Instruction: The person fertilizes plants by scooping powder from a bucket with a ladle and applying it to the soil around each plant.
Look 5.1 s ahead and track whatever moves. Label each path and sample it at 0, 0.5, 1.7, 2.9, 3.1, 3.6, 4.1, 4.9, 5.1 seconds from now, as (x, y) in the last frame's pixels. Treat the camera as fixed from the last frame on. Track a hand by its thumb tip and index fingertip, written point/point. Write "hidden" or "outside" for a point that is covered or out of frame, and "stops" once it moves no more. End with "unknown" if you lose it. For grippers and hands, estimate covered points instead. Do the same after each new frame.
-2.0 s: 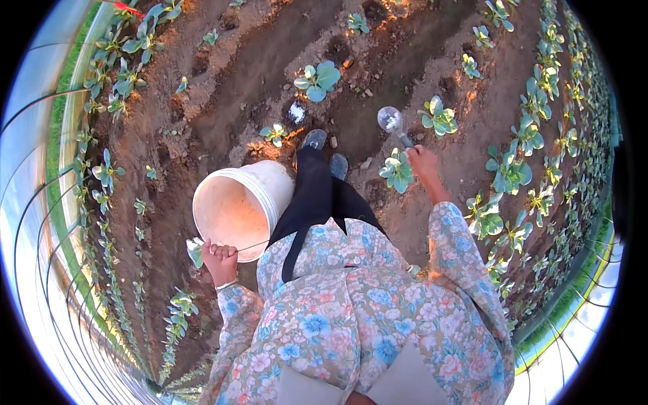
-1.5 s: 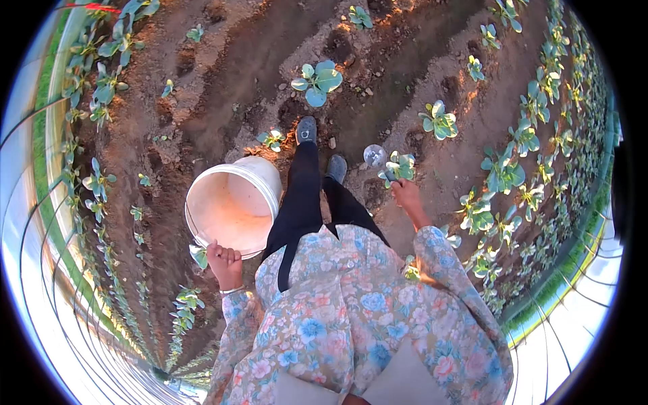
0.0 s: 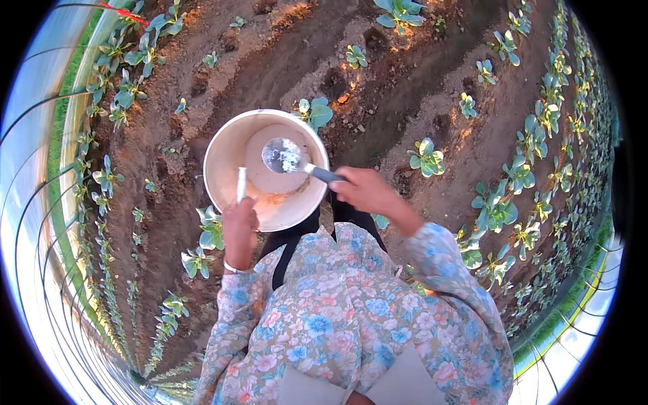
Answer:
white plastic bucket: (266, 170) (298, 138) (227, 128) (333, 133) (341, 109) (341, 54) (377, 25) outside outside
metal ladle with gray handle: (302, 165) (309, 123) (341, 90) (461, 83) (462, 72) (459, 71) (445, 19) (394, 11) (403, 14)
left hand: (252, 199)/(251, 205) (304, 191)/(294, 194) (211, 149)/(210, 157) (287, 160)/(291, 181) (298, 129)/(302, 150) (311, 60)/(313, 75) (358, 27)/(359, 35) outside outside
right hand: (335, 184)/(339, 183) (311, 141)/(319, 141) (356, 113)/(355, 118) (470, 100)/(467, 106) (472, 91)/(470, 98) (471, 89)/(470, 95) (476, 43)/(472, 48) (401, 20)/(404, 24) (411, 23)/(414, 28)

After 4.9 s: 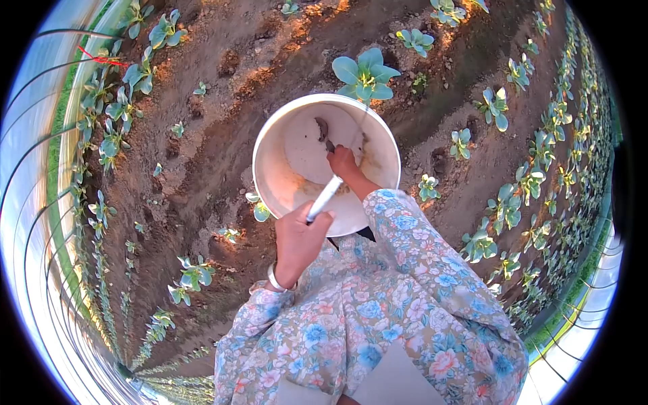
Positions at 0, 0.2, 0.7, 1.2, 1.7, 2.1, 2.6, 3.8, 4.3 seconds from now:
white plastic bucket: (326, 165) (355, 164) (341, 152) (269, 158) (275, 200) (345, 195) (353, 104) (533, 62) (543, 72)
metal ladle with gray handle: (325, 137) (336, 139) (345, 158) (367, 145) (434, 162) (462, 143) (454, 123) (511, 63) (477, 79)
left hand: (327, 212)/(319, 217) (349, 201)/(342, 207) (332, 172)/(334, 174) (255, 181)/(254, 190) (249, 221)/(250, 236) (298, 208)/(297, 232) (317, 118)/(313, 138) (529, 63)/(529, 68) (560, 97)/(553, 100)
right hand: (328, 153)/(334, 153) (341, 155)/(346, 157) (371, 184)/(369, 186) (388, 169)/(386, 170) (438, 179)/(435, 183) (467, 162)/(463, 167) (464, 145)/(460, 151) (520, 78)/(516, 77) (485, 94)/(485, 96)

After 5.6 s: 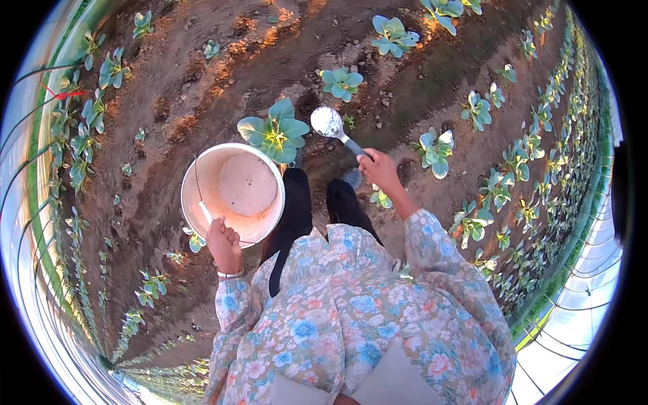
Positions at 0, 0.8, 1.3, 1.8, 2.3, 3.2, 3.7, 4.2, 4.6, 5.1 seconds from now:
white plastic bucket: (233, 195) (230, 198) (241, 181) (246, 179) (262, 172) (344, 174) (338, 157) (299, 147) (263, 174) (291, 227)
metal ladle with gray handle: (340, 135) (339, 118) (341, 121) (387, 103) (391, 122) (318, 142) (343, 155) (403, 120) (413, 145) (455, 185)
left hand: (220, 218)/(220, 230) (211, 226)/(211, 238) (220, 208)/(218, 222) (226, 203)/(223, 216) (247, 195)/(243, 207) (347, 223)/(340, 221) (340, 180)/(339, 182) (286, 165)/(282, 172) (240, 198)/(236, 211) (257, 236)/(256, 254)
right hand: (361, 157)/(360, 156) (355, 138)/(355, 144) (358, 142)/(356, 143) (394, 123)/(392, 128) (407, 151)/(403, 155) (321, 158)/(327, 160) (354, 181)/(354, 183) (410, 147)/(406, 148) (416, 160)/(413, 164) (455, 199)/(452, 202)

